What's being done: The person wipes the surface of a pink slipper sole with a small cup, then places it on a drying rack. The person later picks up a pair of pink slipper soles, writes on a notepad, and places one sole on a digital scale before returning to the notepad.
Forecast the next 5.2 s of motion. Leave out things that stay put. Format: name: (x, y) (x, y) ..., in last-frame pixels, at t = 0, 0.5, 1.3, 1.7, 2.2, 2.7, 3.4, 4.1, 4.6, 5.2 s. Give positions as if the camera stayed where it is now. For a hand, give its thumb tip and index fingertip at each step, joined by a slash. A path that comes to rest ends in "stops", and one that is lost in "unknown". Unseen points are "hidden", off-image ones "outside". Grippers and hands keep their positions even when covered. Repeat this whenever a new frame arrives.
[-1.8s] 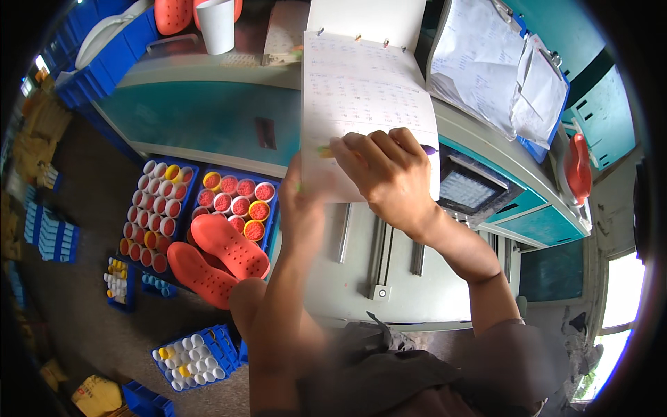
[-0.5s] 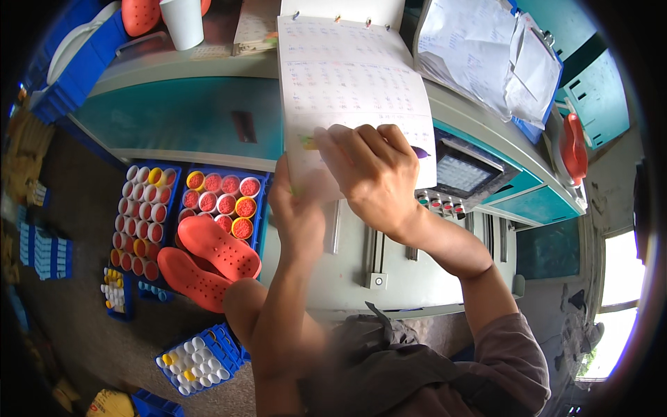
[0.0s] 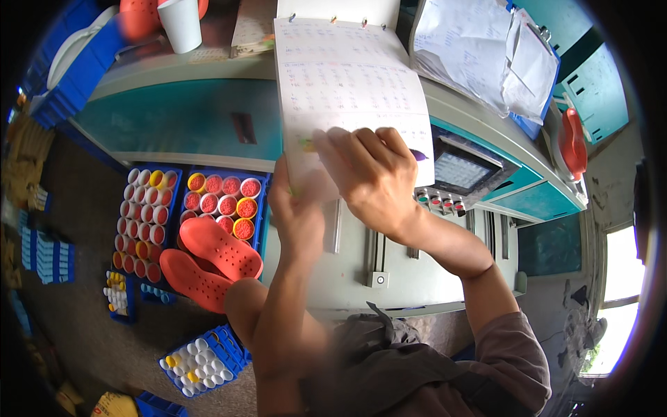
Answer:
multicolor pen with yellow clip: (364, 150) (376, 159) (421, 162) (374, 144) (386, 141) (393, 159) (353, 173) (396, 155) (388, 136) (387, 135)
left hand: (317, 177)/(303, 145) (314, 171)/(301, 144) (325, 180)/(308, 143) (332, 185)/(308, 144) (333, 182)/(309, 143) (337, 179)/(316, 146) (334, 180)/(315, 151) (335, 177)/(318, 149) (338, 179)/(315, 147) (342, 181)/(317, 146)
right hand: (335, 167)/(326, 138) (364, 153)/(350, 155) (433, 113)/(360, 138) (314, 131)/(329, 133) (329, 126)/(338, 110) (364, 169)/(356, 148) (345, 185)/(334, 159) (378, 155)/(403, 142) (323, 124)/(335, 130) (323, 131)/(343, 138)

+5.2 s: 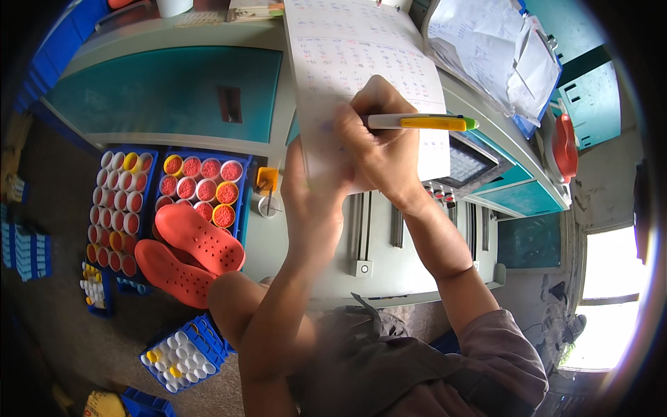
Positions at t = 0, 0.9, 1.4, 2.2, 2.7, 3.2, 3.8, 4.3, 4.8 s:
white ring-bound notepad: (363, 73) (362, 73) (363, 74) (352, 80) (364, 70) (359, 69) (364, 72) (366, 77) (372, 88)
multicolor pen with yellow clip: (406, 122) (407, 122) (411, 122) (405, 115) (408, 116) (407, 117) (405, 123) (427, 133) (453, 330)
left hand: (348, 169)/(320, 128) (348, 168)/(320, 129) (348, 171)/(320, 128) (362, 165)/(332, 129) (354, 172)/(324, 129) (354, 170)/(327, 128) (347, 173)/(319, 130) (347, 168)/(320, 128) (287, 161)/(302, 131)
right hand: (334, 111)/(356, 120) (340, 111)/(353, 120) (338, 109)/(357, 118) (348, 103)/(361, 117) (347, 105)/(363, 114) (349, 108)/(363, 116) (343, 111)/(355, 122) (373, 107)/(386, 119) outside

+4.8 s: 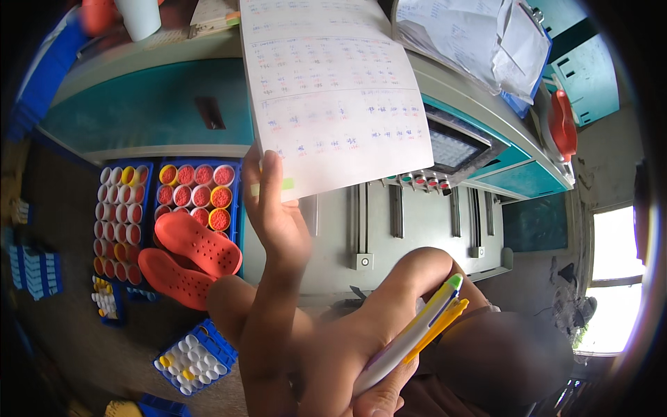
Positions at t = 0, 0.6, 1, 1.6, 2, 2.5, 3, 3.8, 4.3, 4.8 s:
multicolor pen with yellow clip: (410, 336) (401, 345) (392, 340) (344, 317) (372, 304) (378, 302) (390, 213) (382, 153) (369, 181) (362, 178)
left hand: (255, 164)/(269, 133) (232, 166)/(260, 132) (243, 162)/(259, 130) (302, 153)/(292, 132) (275, 178)/(269, 132) (274, 169)/(267, 134) (281, 170)/(268, 136) (305, 170)/(301, 142) (305, 172)/(309, 152) (307, 170)/(309, 154)
right hand: outside outside outside (361, 351)/(345, 357) (354, 340)/(342, 344) (356, 340)/(343, 342) (390, 223)/(392, 148) (351, 156)/(354, 143) (330, 179)/(329, 169) (344, 187)/(333, 168)

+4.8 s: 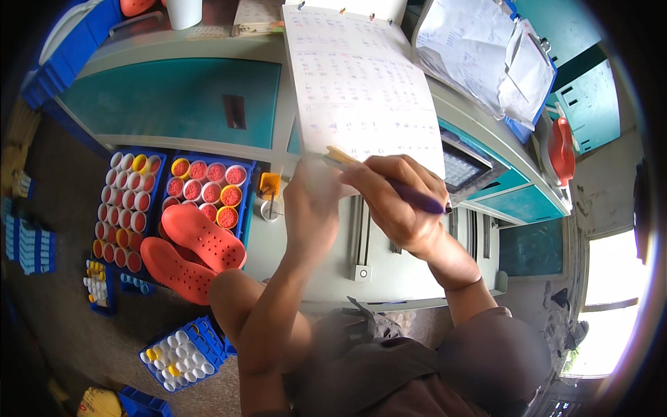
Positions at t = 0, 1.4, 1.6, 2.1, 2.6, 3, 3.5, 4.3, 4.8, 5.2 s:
white ring-bound notepad: (361, 89) (354, 85) (360, 84) (340, 85) (340, 85) (340, 85) (340, 85) (340, 85) hidden hidden
multicolor pen with yellow clip: (380, 181) (426, 184) (428, 222) (420, 251) (258, 236) (250, 227) (283, 352) outside hidden hidden
pink slipper sole: (203, 238) (203, 238) (203, 238) (203, 238) (203, 238) (203, 238) (224, 385) outside hidden hidden
pink slipper sole: (175, 270) (175, 270) (175, 270) (175, 270) (185, 265) (237, 403) outside outside outside hidden
left hand: (327, 173)/(329, 159) (306, 150)/(308, 127) (305, 148)/(302, 119) (149, 225)/(155, 204) (192, 279)/(181, 278) (253, 412)/(244, 410) outside outside unknown
right hand: (362, 189)/(357, 170) (376, 189)/(413, 162) (394, 207)/(429, 199) (396, 235)/(418, 235) (253, 245)/(254, 230) (238, 241)/(236, 232) (266, 363)/(253, 352) outside unknown

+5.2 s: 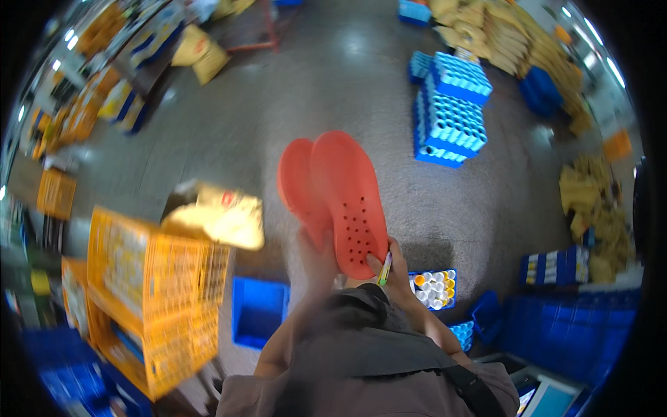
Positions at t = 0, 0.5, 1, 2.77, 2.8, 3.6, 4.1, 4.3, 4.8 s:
multicolor pen with yellow clip: (386, 268) (384, 54) outside outside stops
pink slipper sole: (348, 203) (347, 29) outside outside stops
pink slipper sole: (299, 188) (318, 41) outside outside stops
left hand: (326, 231)/(311, 222) (335, 38)/(327, 41) outside outside outside outside stops
right hand: (369, 257)/(378, 238) (371, 48)/(370, 50) outside outside stops

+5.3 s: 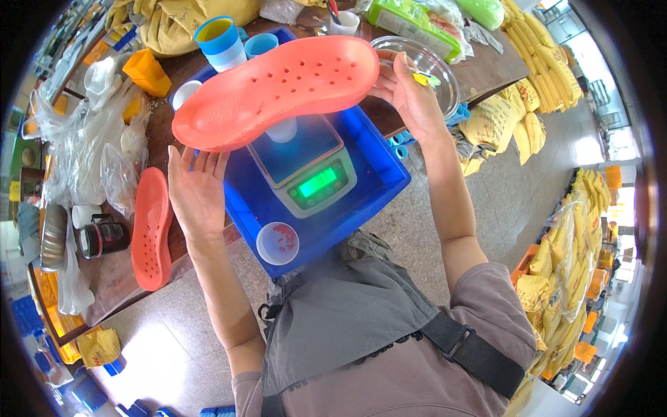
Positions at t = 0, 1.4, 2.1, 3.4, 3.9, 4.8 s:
multicolor pen with yellow clip: (423, 76) (405, 132) (299, 270) (214, 399) outside (114, 410)
pink slipper sole: (276, 92) (220, 112) (196, 189) (215, 392) outside outside
left hand: (165, 151)/(196, 135) (185, 171)/(166, 132) (206, 255)/(173, 189) (224, 413)/(218, 385) outside outside
right hand: (402, 53)/(372, 53) (372, 114)/(342, 88) (236, 269)/(252, 210) (214, 405)/(206, 402) outside (118, 415)/(118, 412)

